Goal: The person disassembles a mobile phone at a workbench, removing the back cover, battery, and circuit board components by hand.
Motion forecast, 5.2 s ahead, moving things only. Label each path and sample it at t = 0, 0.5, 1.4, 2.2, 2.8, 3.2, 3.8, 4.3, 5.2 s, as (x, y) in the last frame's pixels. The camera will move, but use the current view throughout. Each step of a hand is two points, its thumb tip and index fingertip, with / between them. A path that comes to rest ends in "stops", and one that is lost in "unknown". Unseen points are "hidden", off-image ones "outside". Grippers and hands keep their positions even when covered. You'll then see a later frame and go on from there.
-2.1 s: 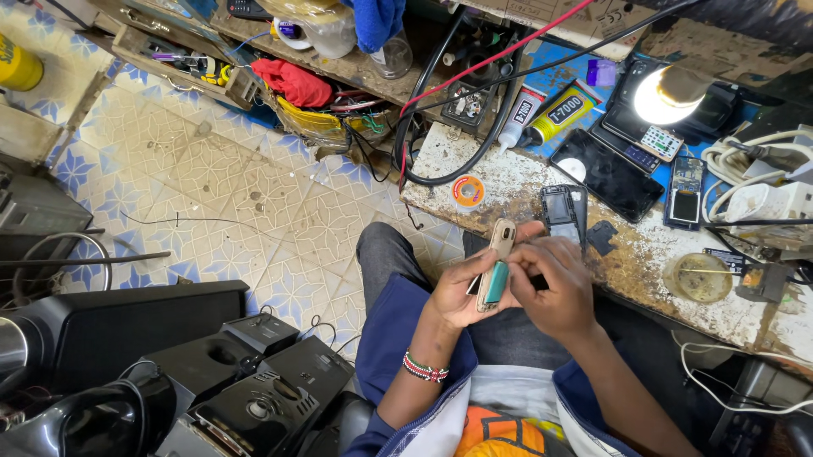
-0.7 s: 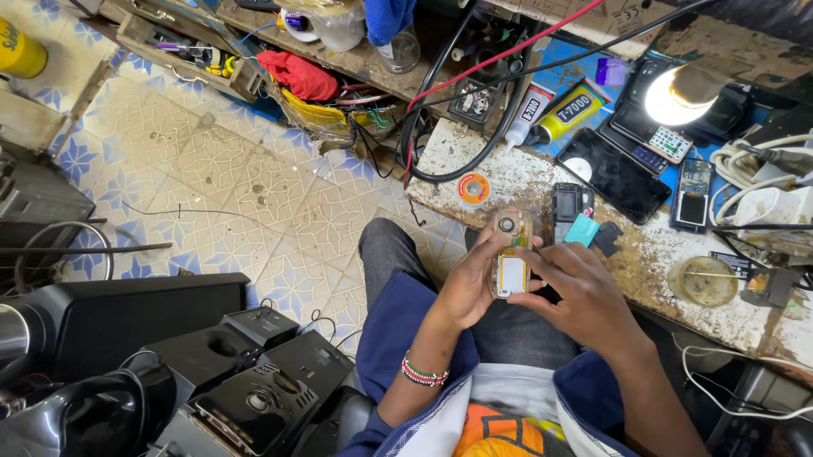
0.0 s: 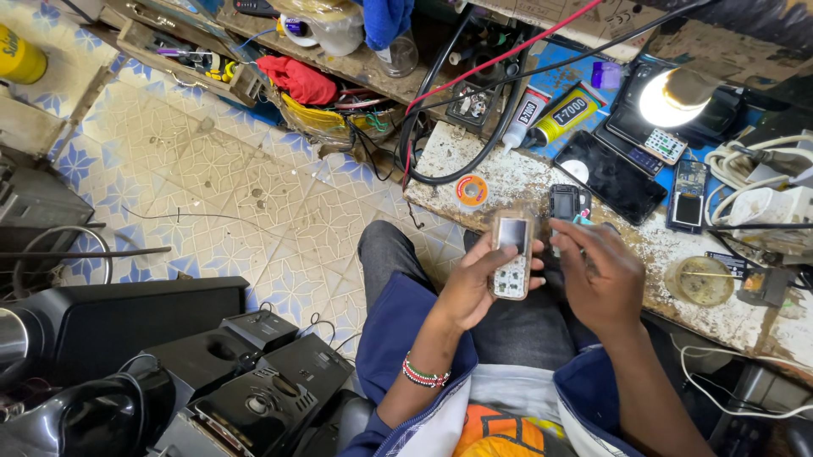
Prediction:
beige phone housing: (513, 254) (489, 241) (500, 241) (503, 242) (534, 235) (530, 237) (522, 238) stops
phone circuit board with screen: (512, 258) (489, 244) (500, 245) (503, 246) (532, 240) (529, 241) (514, 240) (508, 238) (508, 244)
left hand: (515, 250)/(525, 229) (501, 247)/(481, 213) (517, 259)/(494, 209) (514, 259)/(500, 220) (515, 243)/(525, 229) (507, 246)/(522, 235) (515, 260)/(504, 209) (519, 258)/(529, 225) (513, 260)/(512, 224)
right hand: (562, 237)/(554, 219) (532, 273)/(529, 255) (535, 265)/(525, 256) (527, 266)/(512, 264) (535, 252)/(525, 259) (535, 252)/(521, 263) (515, 272)/(526, 260) (515, 276)/(525, 257) (532, 264)/(529, 251)

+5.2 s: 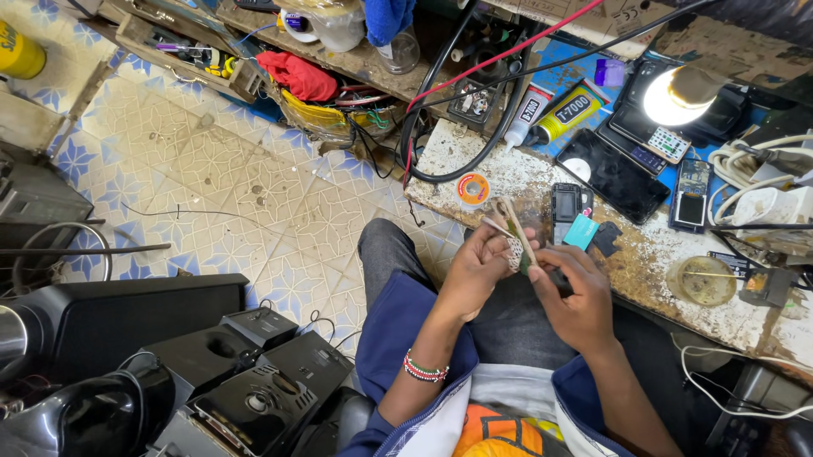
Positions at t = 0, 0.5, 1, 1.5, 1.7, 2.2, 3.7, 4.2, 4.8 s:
beige phone housing: (521, 234) (521, 231) (521, 232) (510, 245) (510, 246) (512, 246) (510, 259) (503, 253) (521, 243)
phone circuit board with screen: (511, 242) (517, 235) (519, 236) (508, 253) (510, 254) (511, 254) (510, 269) (497, 262) (498, 256)
left hand: (515, 259)/(515, 222) (521, 255)/(514, 216) (520, 253)/(513, 217) (514, 257)/(506, 225) (524, 259)/(513, 219) (522, 262)/(513, 226) (485, 226)/(541, 228) (475, 226)/(517, 216) (509, 263)/(519, 216)
right hand: (535, 264)/(533, 250) (547, 258)/(530, 256) (541, 265)/(534, 253) (527, 270)/(523, 265) (529, 267)/(523, 265) (528, 266)/(523, 267) (513, 267)/(542, 244) (511, 282)/(540, 249) (542, 271)/(545, 252)

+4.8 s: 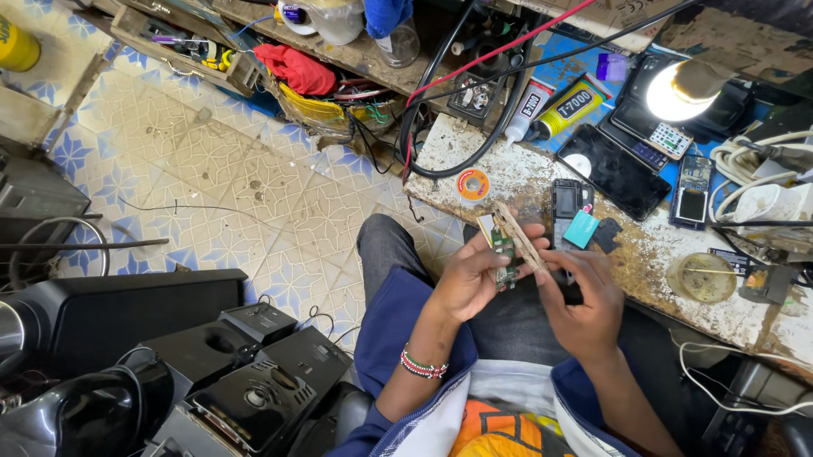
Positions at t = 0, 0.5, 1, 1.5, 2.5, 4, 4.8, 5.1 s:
beige phone housing: (521, 239) (529, 243) (532, 243) (526, 243) (521, 226) (525, 228) (539, 245) (539, 244)
left hand: (509, 259)/(519, 212) (507, 262)/(529, 211) (511, 244)/(533, 225) (517, 246)/(526, 212) (521, 272)/(525, 232) (522, 273)/(531, 231) (514, 262)/(532, 225) (514, 255)/(526, 215)
right hand: (542, 267)/(545, 247) (551, 272)/(556, 252) (561, 263)/(565, 248) (548, 262)/(551, 241) (520, 237)/(522, 232) (527, 244)/(527, 232) (567, 258)/(572, 246) (563, 259)/(564, 247)

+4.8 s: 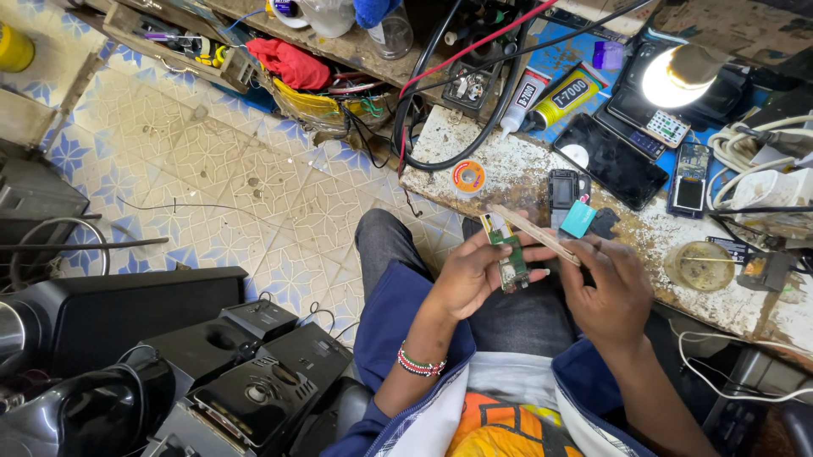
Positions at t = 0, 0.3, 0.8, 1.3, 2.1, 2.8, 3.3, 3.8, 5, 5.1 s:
beige phone housing: (536, 236) (536, 235) (532, 238) (527, 248) (539, 243) (537, 244) (543, 246) (559, 243) (595, 214) (595, 214)
phone circuit board with screen: (507, 253) (506, 250) (508, 249) (508, 256) (510, 255) (508, 257) (502, 263) (503, 269) (517, 273) (523, 281)
left hand: (511, 254)/(529, 216) (511, 246)/(523, 206) (505, 235)/(526, 216) (510, 237)/(529, 222) (520, 248)/(534, 233) (517, 229)/(528, 216) (503, 240)/(516, 225) (508, 243)/(527, 218) (521, 272)/(542, 233) (526, 285)/(550, 236)
right hand: (564, 248)/(568, 236) (560, 250)/(561, 237) (542, 270)/(553, 246) (524, 281)/(543, 249) (549, 273)/(561, 241) (548, 272)/(555, 248) (553, 271)/(568, 245) (593, 263)/(583, 247) (633, 237)/(643, 219) (605, 246)/(609, 231)

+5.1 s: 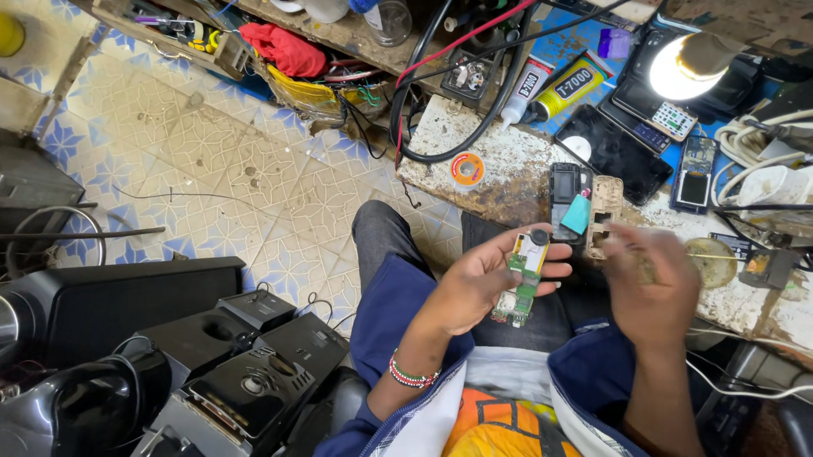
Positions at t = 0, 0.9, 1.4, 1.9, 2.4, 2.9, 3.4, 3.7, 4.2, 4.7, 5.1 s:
phone circuit board with screen: (523, 277) (523, 276) (517, 267) (519, 264) (510, 266) (508, 270) (505, 268) (505, 269) (508, 274) (514, 279) (514, 281)
left hand: (527, 282)/(552, 231) (527, 274)/(548, 225) (512, 238)/(538, 214) (512, 238)/(536, 211) (527, 243)/(527, 218) (527, 246)/(526, 220) (526, 245)/(524, 217) (529, 249)/(527, 218) (533, 254)/(535, 224) (535, 264)/(542, 233) (535, 263)/(546, 234)
right hand: (609, 242)/(613, 226) (546, 259)/(540, 230) (537, 258)/(544, 247) (535, 238)/(536, 234) (540, 240)/(537, 232) (576, 253)/(597, 213) (563, 255)/(571, 239) (550, 252)/(546, 241) (550, 255)/(550, 246) (554, 258)/(559, 250) (551, 261)/(554, 252)

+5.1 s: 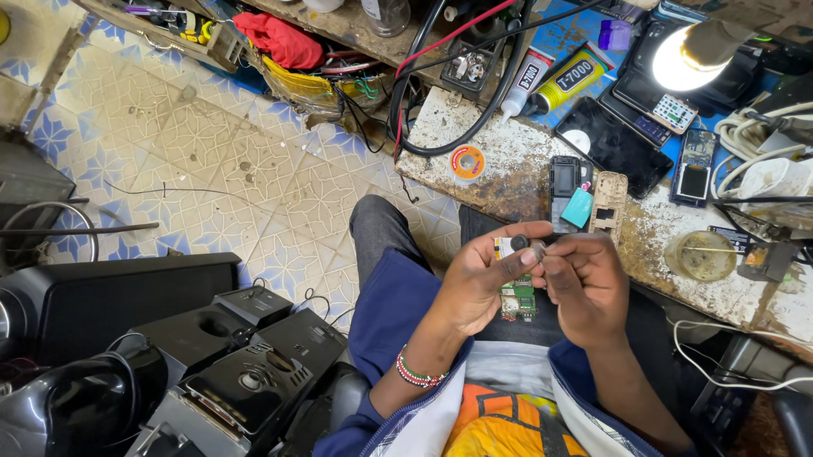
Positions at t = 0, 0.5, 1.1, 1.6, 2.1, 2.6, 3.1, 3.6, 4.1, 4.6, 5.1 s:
phone circuit board with screen: (516, 278) (517, 279) (506, 254) (507, 256) (508, 257) (510, 261) (504, 251) (517, 248) (524, 268) (526, 273) (503, 253)
left hand: (538, 260)/(548, 231) (541, 261)/(550, 232) (529, 244)/(517, 208) (536, 248)/(524, 212) (533, 246)/(526, 213) (533, 247)/(525, 213) (495, 231)/(509, 194) (516, 241)/(535, 225) (523, 259)/(552, 235) (527, 260)/(555, 239) (504, 246)/(520, 216)
right hand: (553, 258)/(556, 248) (560, 259)/(556, 250) (538, 248)/(545, 237) (549, 238)/(544, 243) (555, 243)/(545, 246) (556, 244)/(545, 253) (523, 271)/(514, 282) (584, 236)/(581, 235) (569, 243)/(549, 223) (569, 261)/(548, 242) (556, 220)/(553, 210)

